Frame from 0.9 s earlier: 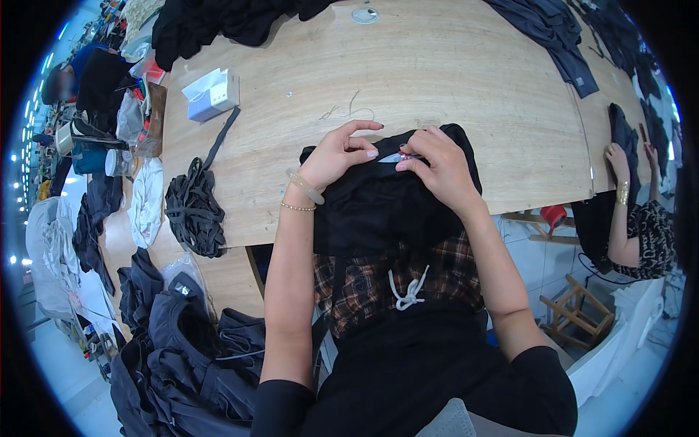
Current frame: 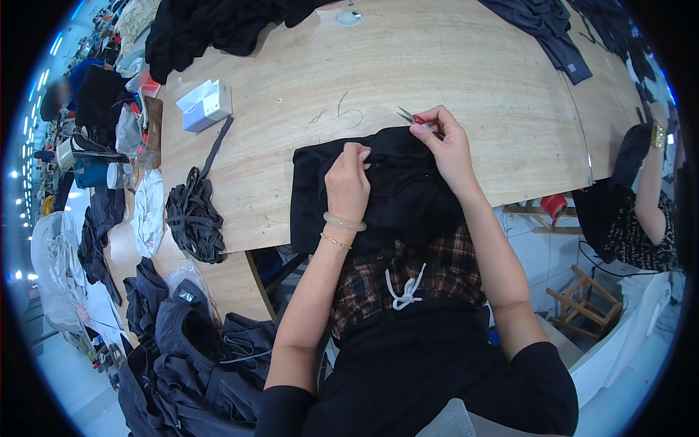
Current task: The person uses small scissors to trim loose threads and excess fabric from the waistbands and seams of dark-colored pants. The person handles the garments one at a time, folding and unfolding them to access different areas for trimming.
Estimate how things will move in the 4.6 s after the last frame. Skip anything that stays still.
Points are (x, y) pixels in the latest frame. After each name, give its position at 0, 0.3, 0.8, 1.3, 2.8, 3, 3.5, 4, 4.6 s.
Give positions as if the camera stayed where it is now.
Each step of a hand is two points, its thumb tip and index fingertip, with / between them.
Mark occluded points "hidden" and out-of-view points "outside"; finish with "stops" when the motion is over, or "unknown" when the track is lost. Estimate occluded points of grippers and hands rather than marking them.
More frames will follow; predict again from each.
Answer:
small red-handled scissors: (419, 121) (410, 141) (394, 148) (428, 131) (414, 171) (446, 156) (500, 144) (445, 118) (430, 130)
left hand: (366, 152)/(365, 153) (362, 148)/(362, 152) (364, 146)/(362, 150) (393, 173)/(398, 169) (414, 191)/(417, 192) (436, 242)/(431, 243) (278, 196)/(256, 174) (309, 147)/(304, 145) (316, 153)/(309, 149)
right hand: (410, 127)/(416, 122) (404, 145)/(413, 137) (391, 153)/(403, 144) (427, 133)/(429, 133) (416, 172)/(426, 176) (451, 155)/(454, 164) (475, 148)/(478, 145) (428, 122)/(439, 128) (416, 137)/(418, 119)

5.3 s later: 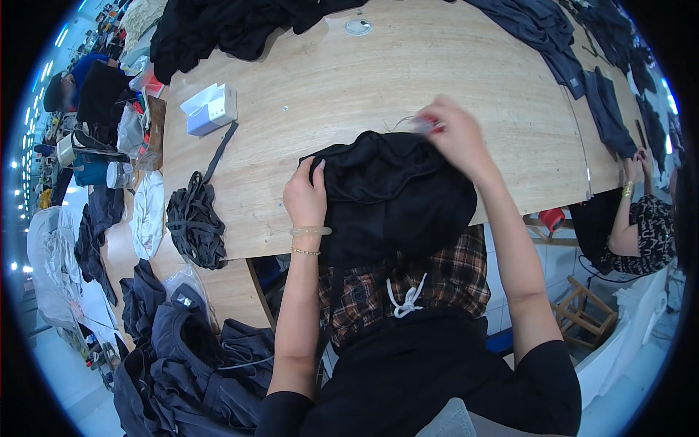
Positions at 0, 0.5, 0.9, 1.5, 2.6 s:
black pants: (393, 199) (393, 198) (387, 197) (386, 197) (273, 49)
small red-handled scissors: (431, 126) (460, 105) (495, 134) (453, 143) outside
left hand: (321, 162)/(314, 159) (320, 166)/(315, 161) (274, 178)/(294, 184) (336, 189)/(337, 190) (196, 203)/(200, 179)
right hand: (422, 127)/(425, 122) (446, 110)/(449, 117) (477, 135)/(469, 137) (433, 150)/(433, 155) outside

